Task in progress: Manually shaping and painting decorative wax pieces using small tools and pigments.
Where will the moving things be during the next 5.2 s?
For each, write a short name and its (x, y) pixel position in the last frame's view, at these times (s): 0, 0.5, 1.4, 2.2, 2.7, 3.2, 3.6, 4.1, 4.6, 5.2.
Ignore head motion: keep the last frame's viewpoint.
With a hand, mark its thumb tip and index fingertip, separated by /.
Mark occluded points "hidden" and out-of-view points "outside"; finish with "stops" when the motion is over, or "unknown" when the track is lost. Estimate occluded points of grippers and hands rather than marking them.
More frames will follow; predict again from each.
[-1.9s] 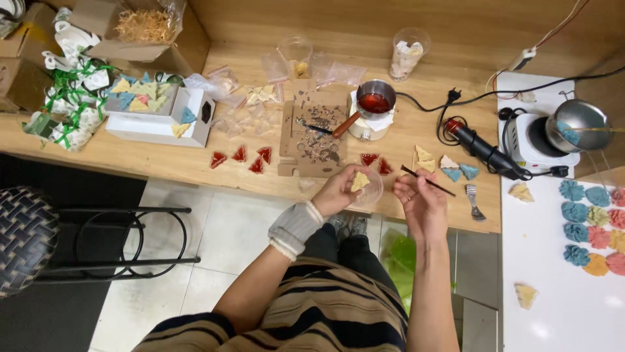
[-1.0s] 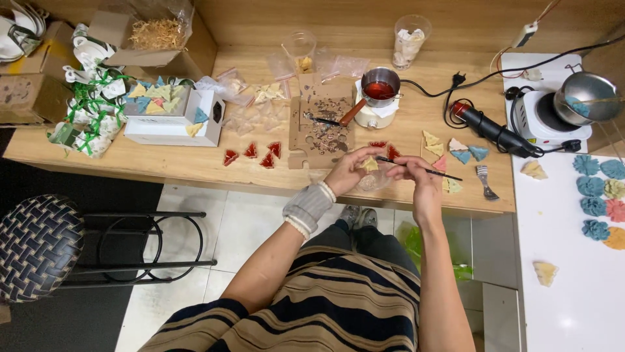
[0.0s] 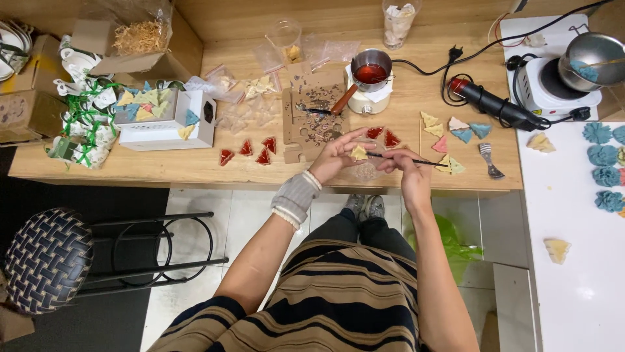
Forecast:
pale yellow wax tree: (358, 153) (359, 148) (360, 148) (367, 141) (366, 143) (365, 158) stops
left hand: (357, 162)/(367, 129) (357, 158)/(364, 127) (354, 144)/(367, 133) (361, 136)/(365, 128) (361, 138)/(368, 133) (364, 155)/(375, 142) (363, 153)/(375, 145) (363, 157)/(376, 134) stops

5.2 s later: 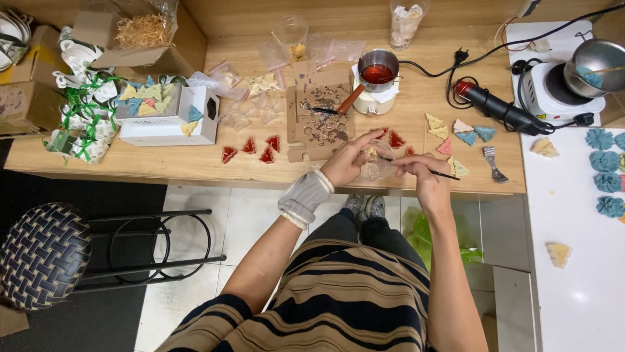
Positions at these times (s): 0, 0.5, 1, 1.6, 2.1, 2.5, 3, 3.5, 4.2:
pale yellow wax tree: (371, 153) (374, 154) (371, 154) (372, 152) (374, 148) (375, 145) (374, 143) (369, 141) (366, 141)
thin black paintbrush: (422, 168) (419, 166) (417, 164) (410, 166) (400, 165) (408, 163) (417, 162) (421, 163) (409, 165)
left hand: (364, 158)/(383, 128) (370, 157)/(386, 129) (379, 165)/(386, 146) (368, 167)/(380, 141) (367, 164)/(383, 140) (367, 162)/(385, 139) (376, 160)/(383, 134) (370, 159)/(375, 130) (365, 144)/(375, 129)

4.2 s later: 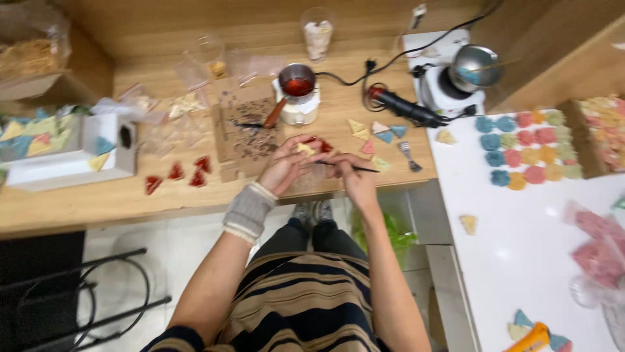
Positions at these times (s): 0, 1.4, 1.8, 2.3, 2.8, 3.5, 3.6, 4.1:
pale yellow wax tree: (305, 149) (295, 165) (257, 174) (222, 200) (219, 200) (330, 177) (337, 181) (378, 173)
thin black paintbrush: (347, 166) (335, 168) (352, 170) (347, 173) (359, 173) (344, 176) (350, 178) (392, 172)
left hand: (304, 152)/(311, 136) (302, 179)/(305, 148) (247, 168)/(262, 153) (211, 191)/(218, 175) (208, 196)/(216, 189) (329, 157)/(339, 160) (339, 161)/(347, 163) (362, 167)/(365, 165)
right hand: (340, 161)/(328, 161) (335, 166)/(322, 163) (340, 163)/(334, 167) (350, 155)/(338, 169) (359, 160)/(350, 171) (325, 192)/(335, 170) (331, 193)/(342, 170) (373, 179)/(386, 166)

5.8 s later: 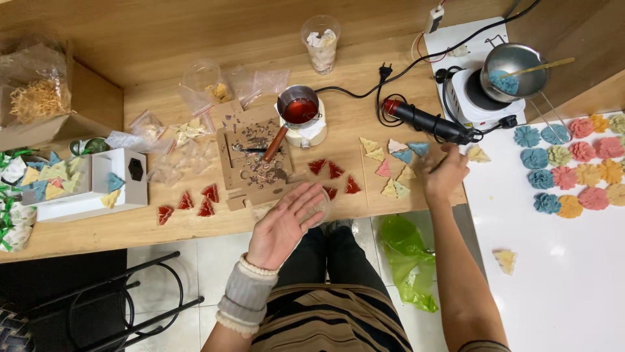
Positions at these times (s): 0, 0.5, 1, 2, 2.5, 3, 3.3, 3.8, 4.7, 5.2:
thin black paintbrush: (438, 163) (427, 161) (357, 188) (341, 177) stops
blue wax tree: (419, 149) (418, 148) (287, 201) (239, 211) (247, 210) (266, 212) (274, 214) (280, 223) (319, 185) (315, 194)
thin wooden skewer: (364, 177) (364, 177) (364, 177) (364, 177) (364, 177) (364, 177) (364, 177) (364, 177) (394, 173) (383, 202)
left hand: (283, 203)/(308, 182) (286, 197)/(307, 183) (267, 186)/(295, 181) (216, 199)/(239, 196) (225, 196)/(248, 197) (246, 196)/(269, 197) (257, 199)/(280, 201) (261, 204)/(283, 206) (312, 167)/(327, 167) (306, 171)/(317, 174)
right hand: (433, 157)/(449, 147) (413, 157)/(425, 145) (333, 196)/(343, 175) (387, 189)/(399, 196) (396, 205)/(402, 206) (365, 221)/(371, 233) (356, 228)/(357, 231) (377, 183)/(384, 182) (356, 186)/(356, 181) (328, 196)/(320, 192)

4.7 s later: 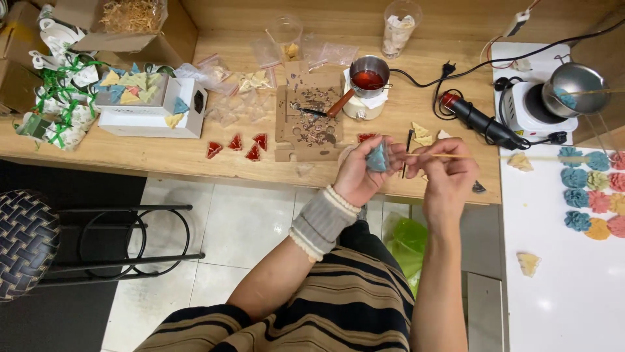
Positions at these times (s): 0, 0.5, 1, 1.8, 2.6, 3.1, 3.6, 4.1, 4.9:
blue wax tree: (377, 157) (371, 165) (370, 166) (368, 167) (372, 161) (374, 160) (375, 162) (373, 157) (367, 156)
thin wooden skewer: (461, 156) (441, 182) (424, 176) (415, 166) (440, 175) (427, 179) (424, 181) (422, 180) (416, 177)
left hand: (377, 138)/(391, 141) (370, 141)/(380, 145) (370, 142)/(376, 148) (369, 144)/(374, 148) (374, 134)/(381, 139) (374, 135)/(380, 137) (374, 137)/(380, 138) (373, 132)/(379, 137) (365, 130)/(374, 133)
right hand: (424, 159)/(428, 153) (396, 161)/(389, 156) (384, 156)/(387, 157) (384, 157)/(384, 161) (392, 155)/(391, 160) (387, 158)/(387, 162) (386, 157)/(386, 160) (384, 159)/(385, 163) (377, 164)/(377, 164)

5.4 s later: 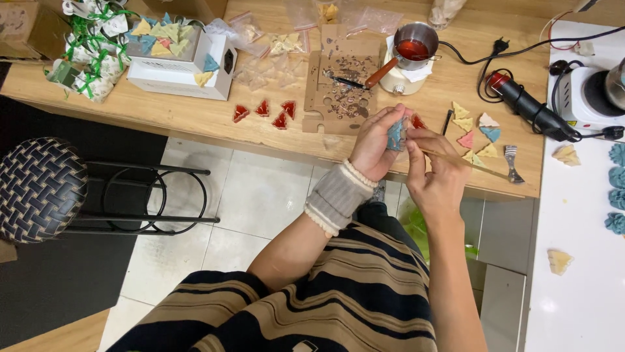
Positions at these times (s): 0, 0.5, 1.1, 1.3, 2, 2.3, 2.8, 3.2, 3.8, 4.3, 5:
blue wax tree: (395, 136) (395, 130) (395, 130) (396, 130) (393, 128) (393, 129) (398, 132) (406, 142) (409, 144) (411, 145) (405, 143)
thin wooden skewer: (460, 161) (469, 163) (466, 162) (465, 164) (462, 155) (460, 157) (449, 153) (503, 176) (470, 178) stops
left hand: (398, 108)/(407, 113) (387, 97)/(400, 107) (385, 97)/(399, 112) (387, 96)/(400, 113) (382, 94)/(393, 112) (382, 95)/(394, 112) (388, 107)/(402, 116) (403, 120)/(416, 124) (410, 121)/(424, 129) (411, 122)/(419, 124) (406, 117)/(418, 124)
right hand: (412, 142)/(412, 142) (416, 139)/(413, 141) (417, 139)/(416, 140) (423, 136)/(420, 141) (409, 139)/(408, 138) (413, 139)/(412, 140) (415, 141)/(418, 139) (438, 136)/(437, 134) (429, 139)/(432, 137) (433, 137)/(435, 133) (424, 151)/(428, 152)

